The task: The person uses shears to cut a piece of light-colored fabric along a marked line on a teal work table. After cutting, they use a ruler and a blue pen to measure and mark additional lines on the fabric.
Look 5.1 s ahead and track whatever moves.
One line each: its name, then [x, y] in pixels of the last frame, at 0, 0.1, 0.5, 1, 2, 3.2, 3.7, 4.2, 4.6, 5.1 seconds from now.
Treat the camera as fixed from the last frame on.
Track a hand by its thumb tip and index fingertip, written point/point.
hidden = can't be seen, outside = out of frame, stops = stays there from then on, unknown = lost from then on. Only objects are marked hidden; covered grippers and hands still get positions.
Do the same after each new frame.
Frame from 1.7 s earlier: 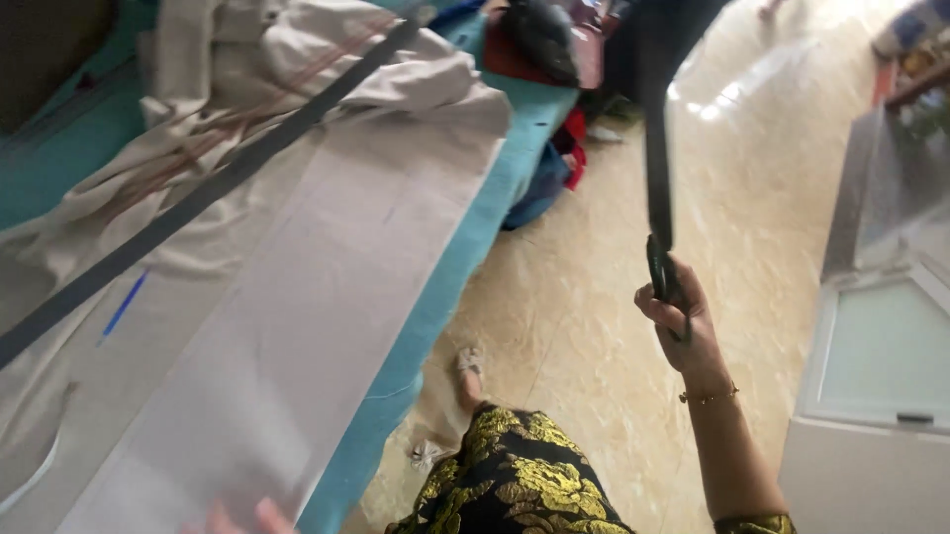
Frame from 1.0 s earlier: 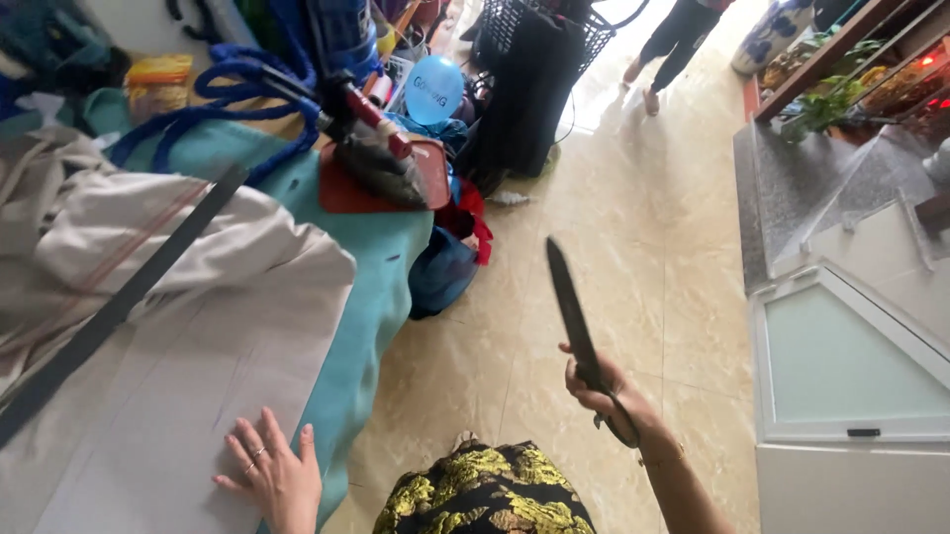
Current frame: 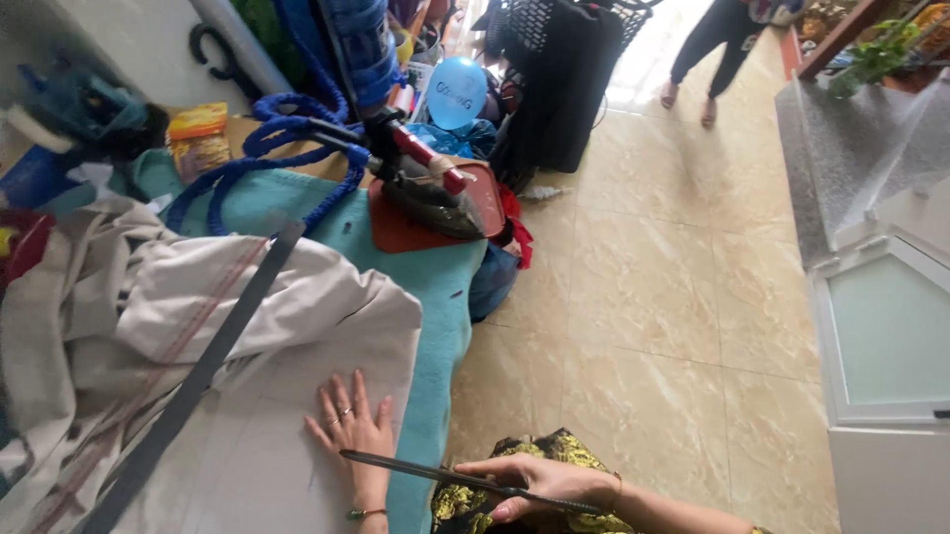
large black tailor's shears: [472, 481] [460, 482] [437, 476] [442, 408] [479, 374] [488, 429] [460, 439] [460, 440] [453, 440] [439, 435]
left hand: [388, 399]/[355, 372] [390, 399]/[357, 371] [394, 399]/[362, 369] [394, 368]/[364, 340] [415, 373]/[376, 355] [395, 470]/[405, 444] [372, 477]/[385, 438] [374, 475]/[387, 437] [376, 472]/[389, 436] [370, 468]/[392, 435]
right hand: [493, 505]/[453, 467] [480, 509]/[439, 476] [461, 500]/[423, 475] [466, 429]/[428, 414] [490, 391]/[465, 373] [503, 446]/[481, 424] [468, 469]/[446, 428] [465, 454]/[447, 427] [458, 454]/[445, 429] [442, 447]/[434, 435]

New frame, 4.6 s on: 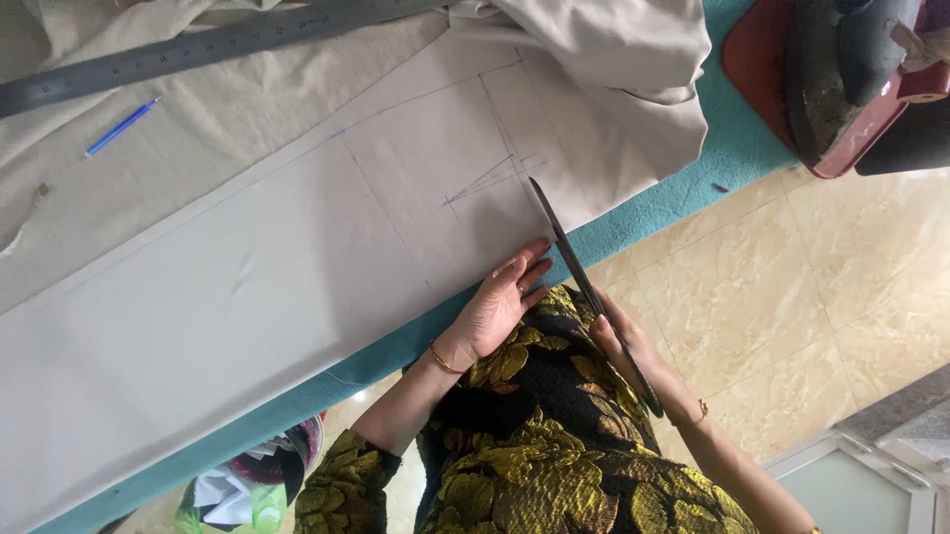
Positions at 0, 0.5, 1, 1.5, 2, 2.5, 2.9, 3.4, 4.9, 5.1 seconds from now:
large black tailor's shears: [592, 298] [583, 281] [568, 259] [555, 230] [553, 225] [545, 207] [541, 192] [540, 188] [623, 30] [614, 9]
left hand: [524, 257]/[544, 234] [522, 249]/[544, 235] [521, 249]/[545, 241] [517, 246]/[541, 238] [512, 246]/[537, 236] [506, 246]/[531, 241] [506, 249]/[528, 242] [509, 251]/[532, 243] [557, 134]/[510, 93] [557, 123]/[505, 86]
right hand: [594, 317]/[586, 280] [584, 296]/[571, 272] [568, 270]/[562, 267] [544, 239]/[547, 256] [544, 231]/[550, 256] [538, 208]/[542, 236] [532, 195]/[538, 222] [532, 193]/[541, 223] [660, 37]/[629, 41] [646, 13]/[623, 37]

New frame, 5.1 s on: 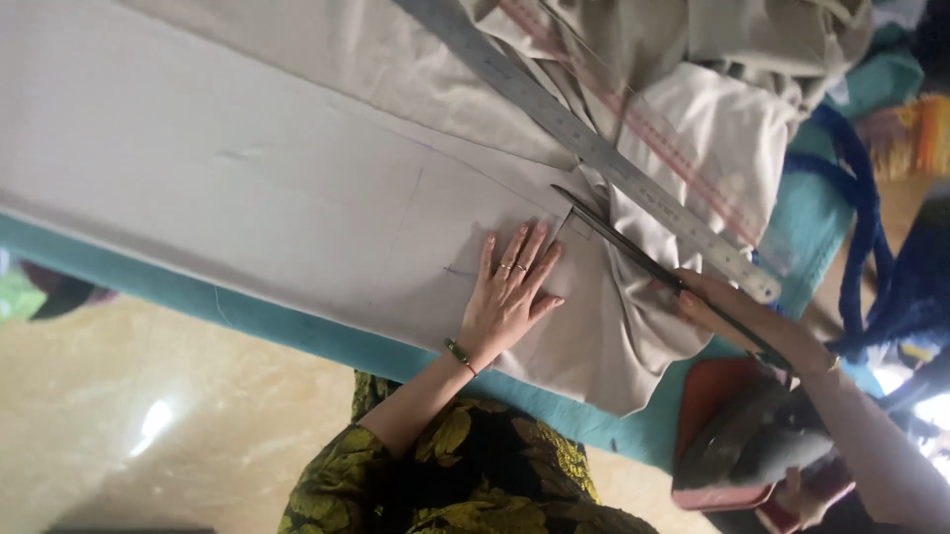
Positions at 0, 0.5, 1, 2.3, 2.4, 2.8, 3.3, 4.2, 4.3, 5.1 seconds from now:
large black tailor's shears: [665, 276] [653, 253] [651, 247] [600, 206] [598, 204] [557, 183] [536, 167] [486, 138] [480, 135] [417, 114]
left hand: [565, 299]/[561, 243] [567, 294]/[560, 239] [569, 294]/[558, 237] [566, 294]/[562, 235] [565, 293]/[561, 236] [563, 296]/[560, 237] [563, 295]/[558, 237] [562, 295]/[556, 235] [562, 295]/[555, 236] [483, 274]/[478, 226]
right hand: [679, 301]/[653, 296] [674, 272]/[648, 256] [659, 271]/[654, 271] [595, 222]/[596, 211] [591, 223]/[592, 205] [543, 195]/[547, 177] [529, 184]/[535, 165] [486, 152]/[499, 166] [477, 151]/[491, 161] [413, 131]/[421, 128]

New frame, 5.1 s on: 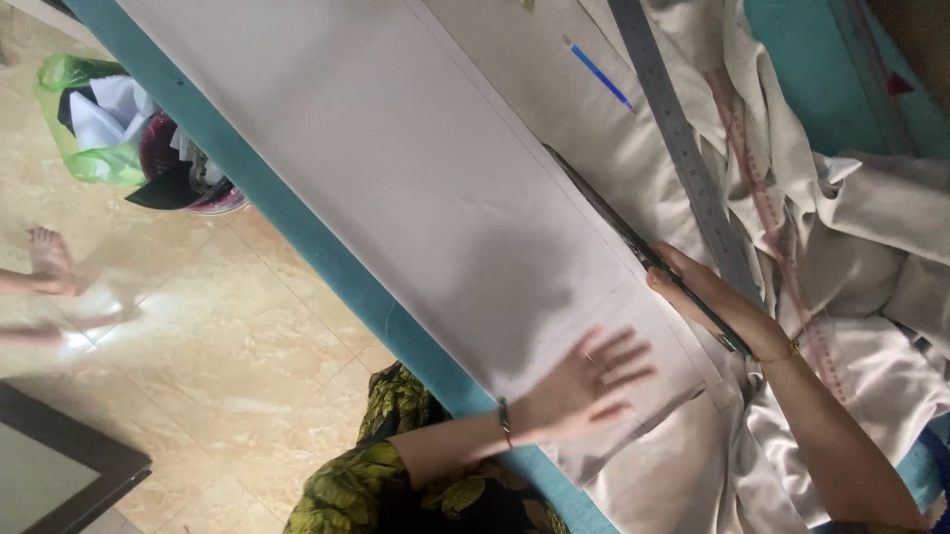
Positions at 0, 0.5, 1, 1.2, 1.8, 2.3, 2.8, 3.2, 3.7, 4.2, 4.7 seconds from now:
large black tailor's shears: [644, 252] [620, 229] [587, 187] [577, 174] [547, 138] [527, 111] [496, 71] [460, 27] [450, 22] outside outside
left hand: [632, 412]/[655, 373] [491, 146]/[484, 94] [463, 99]/[458, 43] [457, 91]/[453, 34] [435, 62]/[418, 1] [319, 107]/[276, 59] [263, 77]/[213, 42] [257, 77]/[224, 47] [212, 40]/outside outside outside
right hand: [643, 270]/[631, 258] [614, 238]/[619, 226] [575, 189]/[580, 187] [561, 178]/[577, 174] [536, 142]/[548, 148] [525, 108]/[530, 135] [490, 63]/[509, 100] [448, 34]/[473, 69] [427, 17]/[463, 44] outside/[434, 32] outside/[431, 18]

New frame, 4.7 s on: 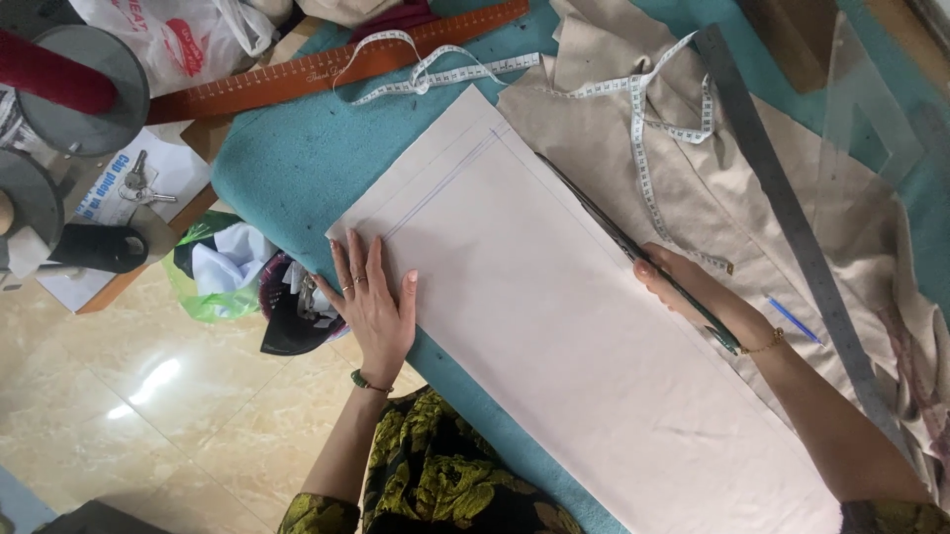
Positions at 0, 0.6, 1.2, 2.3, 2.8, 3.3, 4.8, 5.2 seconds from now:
large black tailor's shears: [634, 252] [610, 228] [587, 202] [644, 359] [510, 516] outside [281, 290] [278, 293]
left hand: [416, 270]/[378, 241] [414, 271]/[378, 242] [413, 270]/[378, 241] [414, 274]/[383, 241] [429, 288]/[413, 254] [406, 298]/[402, 266] [338, 241]/[343, 242] [344, 242]/[344, 246]
right hand: [630, 257]/[634, 270] [607, 227]/[608, 251] [582, 205]/[590, 228] [670, 384]/[650, 370] outside/[498, 496] outside/[394, 513] [242, 309]/[271, 292] [252, 306]/[259, 291]

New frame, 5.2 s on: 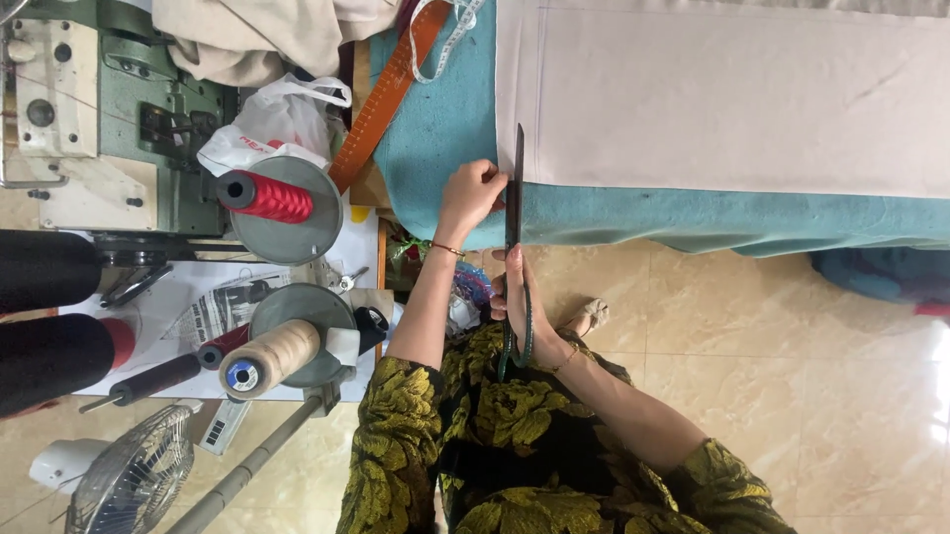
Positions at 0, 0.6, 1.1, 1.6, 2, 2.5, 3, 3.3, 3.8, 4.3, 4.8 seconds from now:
large black tailor's shears: [514, 234] [519, 208] [523, 191] [525, 178] [530, 136] [529, 121] [524, 107] [526, 101] [528, 113] [634, 308] [651, 350]
narrow light-colored fabric strip: [508, 89] [509, 87] [510, 87] [508, 90] [510, 93] [508, 91] [506, 91] [504, 92] [506, 93] [495, 235] [437, 350]
left hand: [509, 178]/[506, 188] [506, 183]/[507, 189] [501, 182]/[502, 191] [492, 180]/[493, 192] [492, 178]/[490, 193] [491, 182]/[491, 197] [493, 184]/[491, 200] [492, 186]/[491, 201] [489, 183]/[491, 199] [492, 323]/[483, 323] [475, 343]/[466, 342]
right hand: [515, 245]/[489, 257] [522, 209]/[497, 228] [529, 186]/[501, 218] [533, 167]/[508, 206] [536, 123]/[511, 168] [533, 107]/[511, 154] [529, 91]/[505, 140] [529, 83]/[503, 134] [536, 98]/[510, 145] [637, 323]/[618, 320] [651, 372]/[638, 353]

